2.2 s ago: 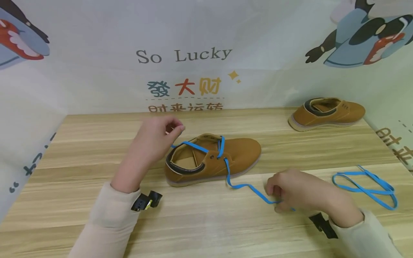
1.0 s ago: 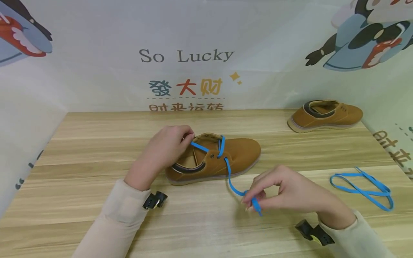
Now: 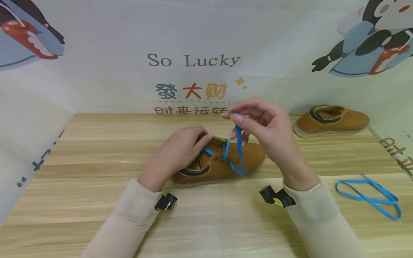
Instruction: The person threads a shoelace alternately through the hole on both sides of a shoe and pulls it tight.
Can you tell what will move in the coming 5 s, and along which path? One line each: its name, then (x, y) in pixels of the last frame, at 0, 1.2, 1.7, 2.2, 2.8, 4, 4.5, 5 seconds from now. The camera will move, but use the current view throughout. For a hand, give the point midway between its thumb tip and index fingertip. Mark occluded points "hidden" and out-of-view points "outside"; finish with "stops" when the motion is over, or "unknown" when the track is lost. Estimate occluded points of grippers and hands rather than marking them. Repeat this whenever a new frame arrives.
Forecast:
left hand: (206, 137) (210, 139) (209, 139) (209, 138) (208, 143) (205, 149) (192, 152) (179, 160)
right hand: (226, 116) (219, 117) (217, 123) (213, 129) (213, 134) (216, 138) (222, 140) (219, 141)

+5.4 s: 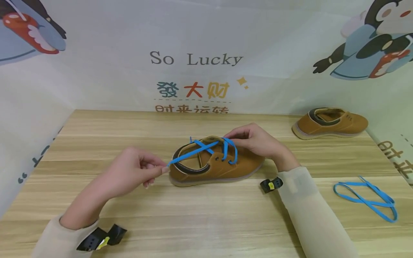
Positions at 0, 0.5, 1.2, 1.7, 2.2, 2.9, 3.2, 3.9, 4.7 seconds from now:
left hand: (166, 166) (149, 166) (159, 174) (178, 157) (202, 136) (211, 141) (213, 146) (212, 149) (209, 154)
right hand: (220, 140) (220, 140) (220, 140) (219, 140) (222, 137) (215, 158) (216, 159) (216, 159) (220, 164)

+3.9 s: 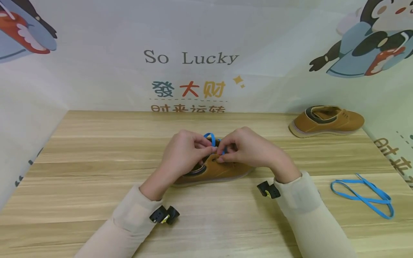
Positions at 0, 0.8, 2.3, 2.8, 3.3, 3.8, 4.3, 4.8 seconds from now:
blue shoelace: (214, 142) (214, 144) (214, 156) (214, 153) stops
left hand: (209, 149) (206, 154) (205, 157) (190, 137) (183, 144) (192, 134) (186, 125) (171, 110)
right hand: (213, 159) (216, 164) (223, 216) (222, 211) (220, 203) (213, 155) (210, 135) (205, 139)

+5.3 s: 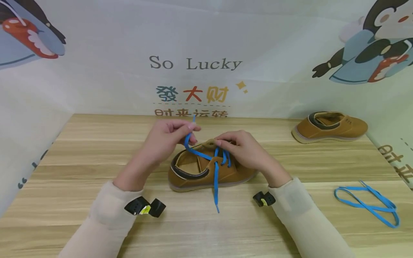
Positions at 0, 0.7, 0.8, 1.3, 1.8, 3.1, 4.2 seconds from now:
left hand: (192, 127) (204, 153) (204, 152) (204, 152) (200, 140) (204, 143) (204, 144)
right hand: (209, 141) (208, 142) (208, 142) (207, 141) (206, 140) (213, 131) (246, 110)

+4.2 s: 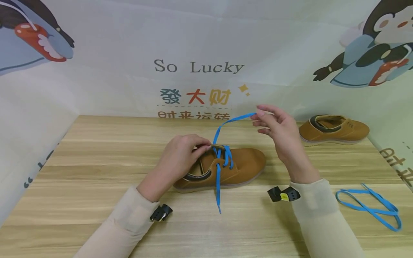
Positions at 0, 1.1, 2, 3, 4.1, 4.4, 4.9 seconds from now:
brown leather shoe: (219, 169) (225, 168) (201, 157) (178, 143) (174, 138) stops
brown leather shoe: (332, 130) (332, 130) (332, 130) (332, 132) (313, 153) (300, 161) (285, 170)
blue shoelace: (219, 155) (176, 128) stops
left hand: (206, 146) (211, 161) (188, 152) (165, 137) (202, 144) (228, 163) (243, 172)
right hand: (248, 112) (268, 164) (313, 131) (300, 132) (276, 152) (262, 162) (244, 174)

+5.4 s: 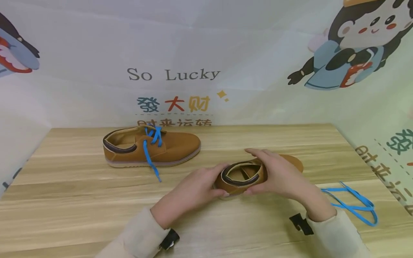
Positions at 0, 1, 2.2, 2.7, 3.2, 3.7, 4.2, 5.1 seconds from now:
brown leather shoe: (257, 177) (225, 190) (214, 187) stops
blue shoelace: (349, 206) (349, 206) (349, 206) (340, 200) (326, 192) hidden (249, 199) (258, 218)
left hand: (223, 176) (219, 184) (209, 180) (209, 179) (209, 179) (209, 179) (210, 180) (212, 184)
right hand: (237, 168) (224, 185) (313, 168) unknown

